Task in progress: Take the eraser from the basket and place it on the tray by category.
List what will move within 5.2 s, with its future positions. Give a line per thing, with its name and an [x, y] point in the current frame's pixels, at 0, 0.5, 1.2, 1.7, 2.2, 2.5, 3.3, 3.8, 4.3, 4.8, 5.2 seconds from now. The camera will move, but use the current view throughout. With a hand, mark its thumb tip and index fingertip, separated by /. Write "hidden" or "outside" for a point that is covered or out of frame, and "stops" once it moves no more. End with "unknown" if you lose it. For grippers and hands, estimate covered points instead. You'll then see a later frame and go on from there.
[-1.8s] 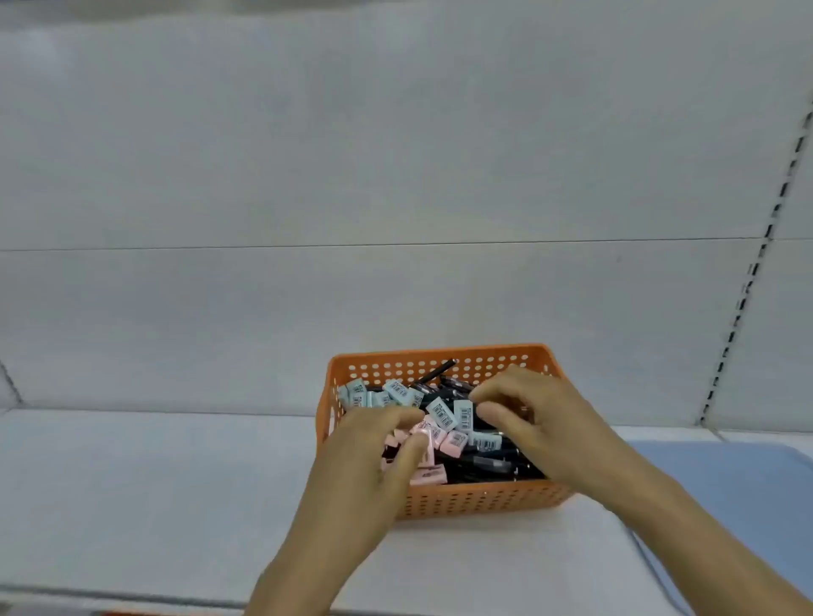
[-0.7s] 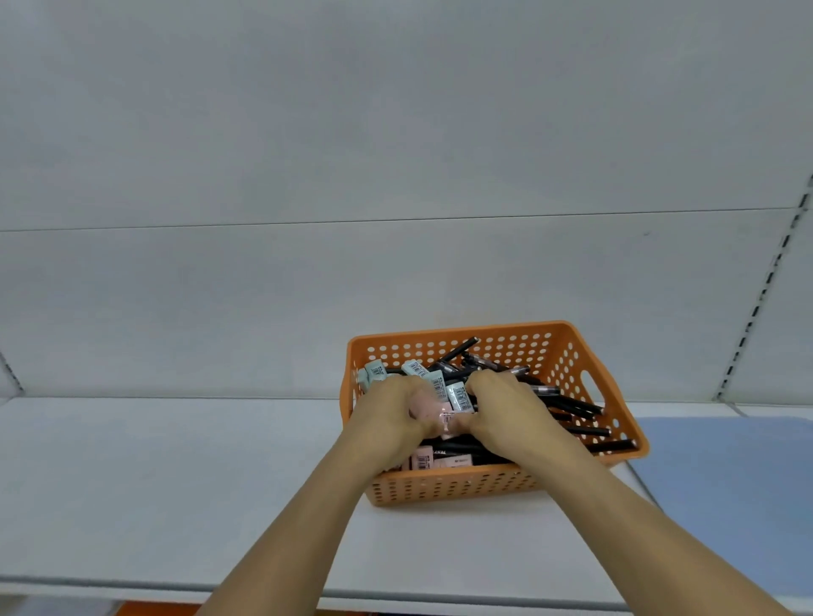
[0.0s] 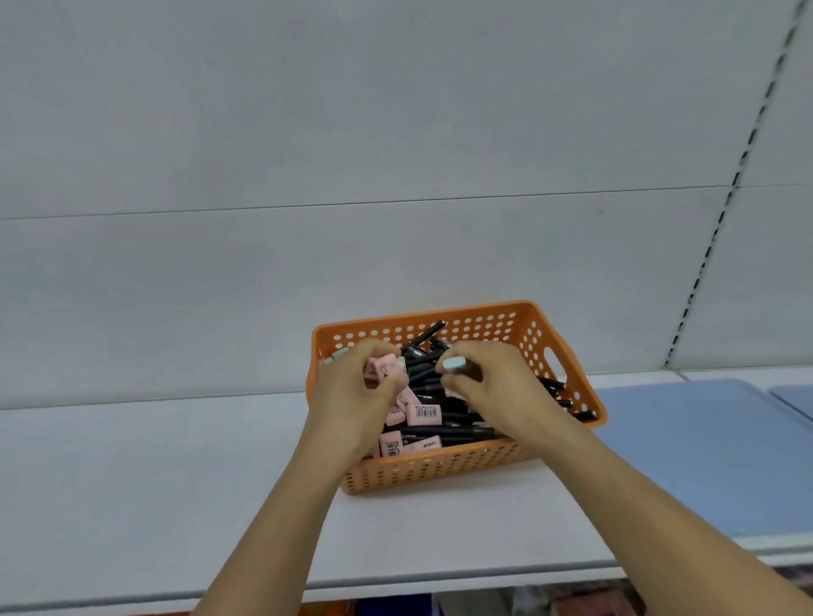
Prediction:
pink erasers: [386, 368] [714, 394] [732, 403] [756, 394] [720, 400] [711, 402] stops
green and pink eraser pair: [453, 365] [718, 382] [794, 434] [800, 439] [774, 421] stops
mint green eraser: hidden hidden hidden hidden hidden hidden [375, 391] [383, 380] [384, 378] [381, 380] [425, 358]
green and pink eraser pair: hidden hidden hidden hidden hidden hidden hidden [426, 399] [420, 417] [406, 409] [478, 374]
left hand: [403, 367]/[403, 350] [731, 408]/[731, 377] [720, 424]/[723, 395] [740, 413]/[730, 392] [737, 448]/[722, 425] [741, 438]/[724, 412] [373, 394]/[388, 350] [386, 376]/[391, 366] [385, 374]/[388, 348] [383, 390]/[384, 376] [436, 367]/[429, 359]
right hand: [442, 375]/[435, 373] [709, 387]/[695, 389] [793, 436]/[775, 423] [793, 444]/[781, 429] [765, 395]/[732, 388] [761, 383]/[738, 377] [463, 372]/[418, 372] [418, 414]/[428, 398] [411, 426]/[422, 414] [398, 427]/[408, 409] [468, 387]/[467, 364]

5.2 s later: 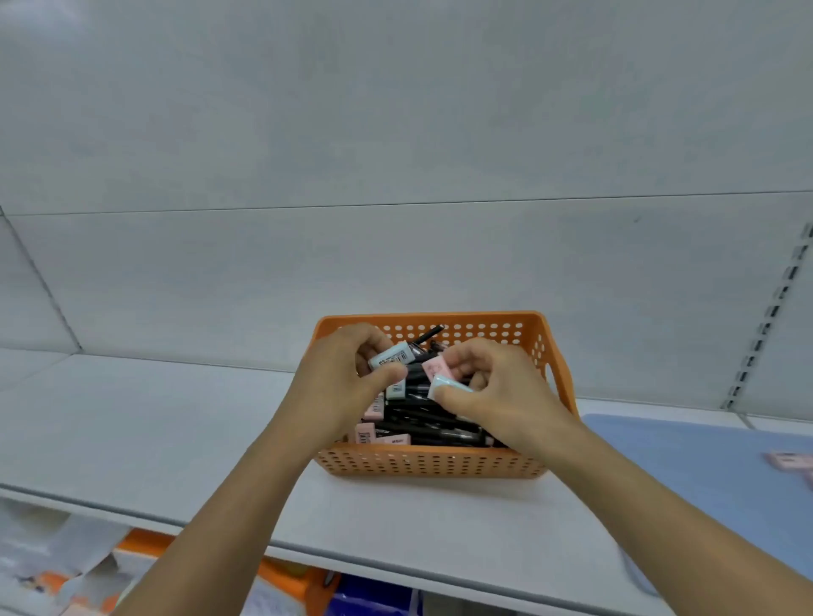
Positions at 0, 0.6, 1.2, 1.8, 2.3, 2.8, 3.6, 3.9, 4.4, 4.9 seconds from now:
mint green eraser: [393, 356] outside outside outside hidden hidden hidden hidden hidden hidden
green and pink eraser pair: [443, 378] outside outside outside hidden hidden hidden hidden hidden hidden
mint green erasers: hidden hidden hidden hidden hidden hidden [344, 364] [342, 364] [359, 373] [363, 363]
mint green eraser: hidden hidden hidden hidden hidden hidden [389, 401] [389, 401] [394, 402] [418, 387]
left hand: [404, 366]/[395, 357] outside outside/[812, 493] outside/[797, 466] [808, 523]/[812, 494] [367, 373]/[377, 346] [281, 336]/[299, 322] [324, 344]/[336, 339] [357, 372]/[368, 355] [365, 366]/[364, 350]
right hand: [431, 390]/[435, 367] outside outside outside [771, 459]/[761, 447] [452, 405]/[447, 403] [401, 374]/[377, 376] [386, 382]/[357, 376] [391, 395]/[392, 394] [417, 390]/[421, 390]

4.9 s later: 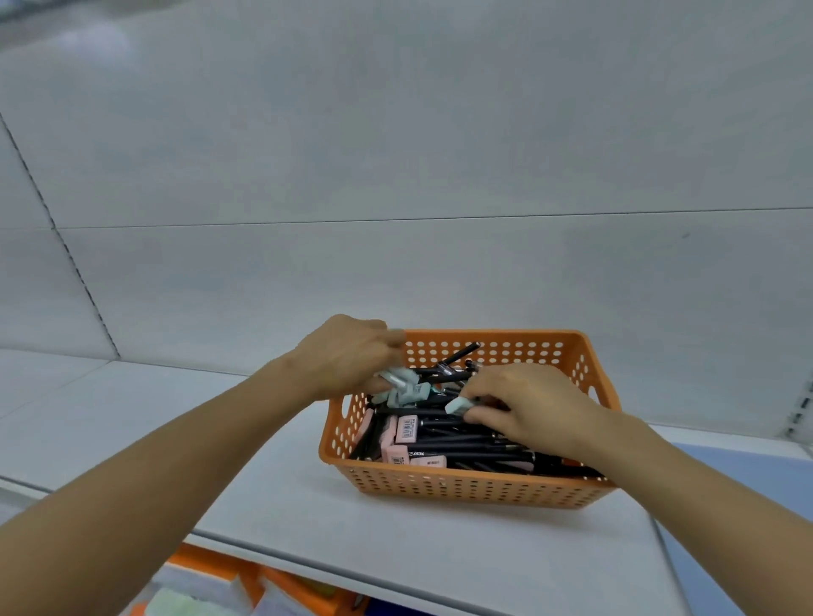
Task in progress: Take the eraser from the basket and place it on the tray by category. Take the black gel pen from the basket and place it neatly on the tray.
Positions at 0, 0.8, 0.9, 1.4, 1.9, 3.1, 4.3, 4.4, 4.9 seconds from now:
mint green erasers: [399, 378] outside outside outside outside hidden hidden hidden hidden
mint green eraser: [459, 406] outside outside outside outside hidden hidden hidden hidden
bunch of black gel pens: hidden hidden hidden hidden hidden [411, 315] [418, 391] [436, 389] [411, 396]
left hand: [403, 383]/[401, 366] outside outside outside outside [417, 325]/[435, 326] [415, 360]/[435, 356] [434, 357]/[454, 351] [421, 376]/[437, 367]
right hand: [458, 410]/[461, 410] outside outside outside outside [477, 388]/[495, 385] [482, 350]/[494, 360] [464, 335]/[474, 352] [480, 396]/[491, 403]

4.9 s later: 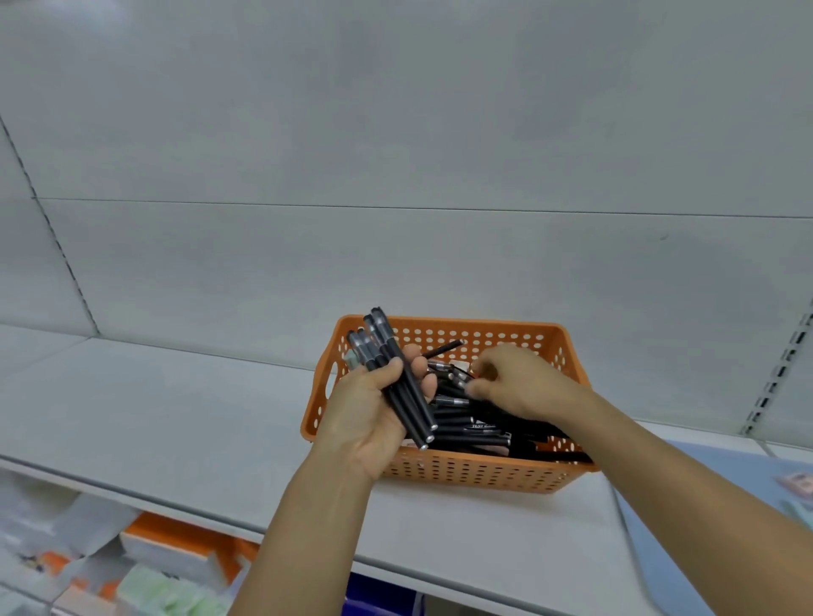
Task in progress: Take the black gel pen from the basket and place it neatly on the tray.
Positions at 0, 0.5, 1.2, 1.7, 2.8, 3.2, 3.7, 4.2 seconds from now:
bunch of black gel pens: [395, 378] [397, 383] [428, 367] [419, 374] outside outside outside outside
left hand: [406, 359]/[422, 351] [403, 353]/[416, 350] [441, 351]/[453, 347] [428, 350]/[438, 354] outside outside outside outside
right hand: [462, 383]/[473, 390] [464, 361]/[478, 367] [456, 320]/[469, 348] [491, 329]/[493, 330] outside outside outside outside

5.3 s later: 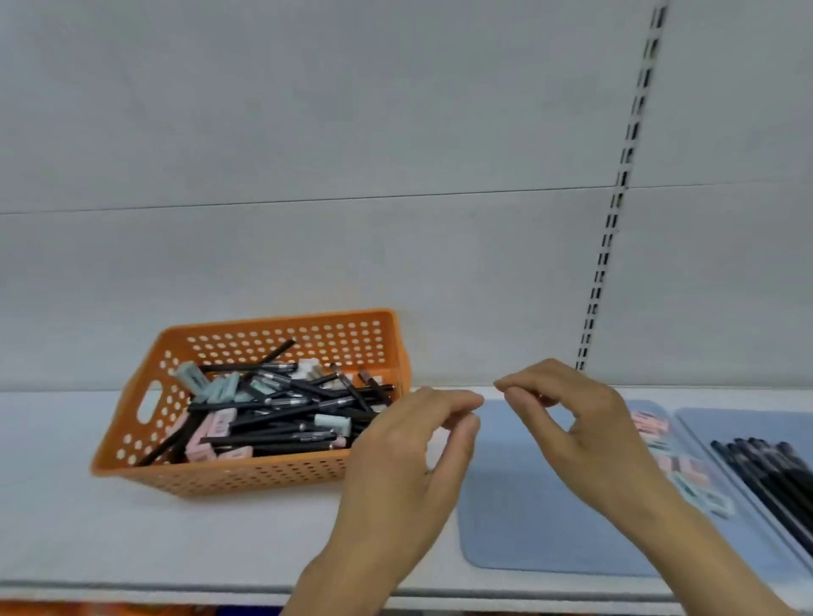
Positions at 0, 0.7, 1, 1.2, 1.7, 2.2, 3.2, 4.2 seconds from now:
bunch of black gel pens: hidden hidden [274, 351] [214, 307] [167, 356] [213, 369] [183, 329] [222, 377]
left hand: [477, 416]/[486, 397] [248, 373]/[267, 348] [251, 362]/[265, 345] [221, 316]/[234, 319] [166, 335]/[189, 330] [208, 354]/[236, 344] [188, 325]/[214, 330] [224, 337]/[244, 328]
right hand: [508, 392]/[493, 393] [313, 373]/[317, 367] [312, 377]/[312, 382] [288, 348]/[291, 350] [221, 386]/[259, 385] [246, 364]/[253, 384] [266, 341]/[287, 351] [218, 344]/[206, 329]

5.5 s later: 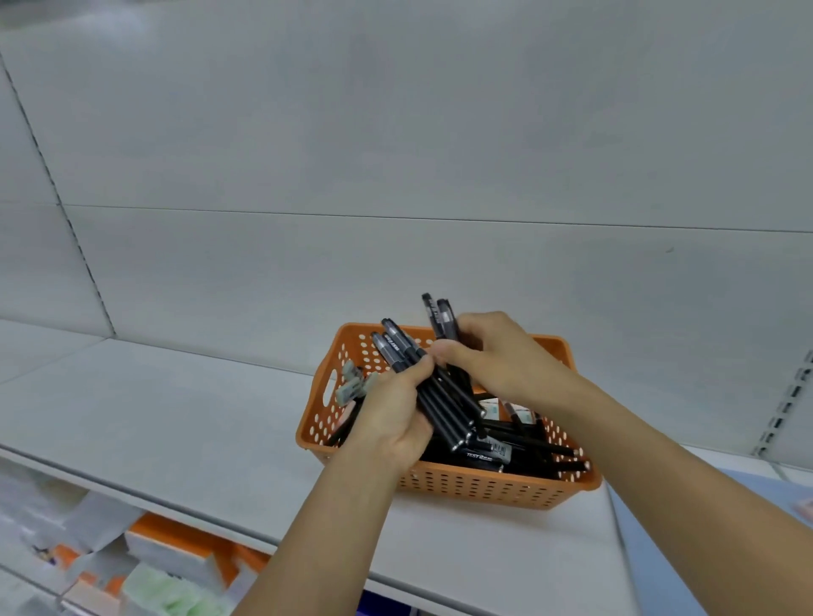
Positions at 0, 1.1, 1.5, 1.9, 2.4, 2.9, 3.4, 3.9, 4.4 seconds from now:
bunch of black gel pens: [428, 385] outside outside outside outside outside outside hidden hidden
black gel pen: hidden [514, 410] [514, 410] [514, 410] [514, 410] [514, 410] [514, 410] [440, 403] [386, 356]
left hand: [435, 359]/[449, 355] [738, 350]/[755, 356] outside outside outside outside outside [408, 412]/[423, 401] [390, 330]/[409, 337]
right hand: [430, 341]/[442, 358] [765, 411]/[749, 374] outside outside outside outside outside [479, 390]/[467, 374] [409, 390]/[417, 404]

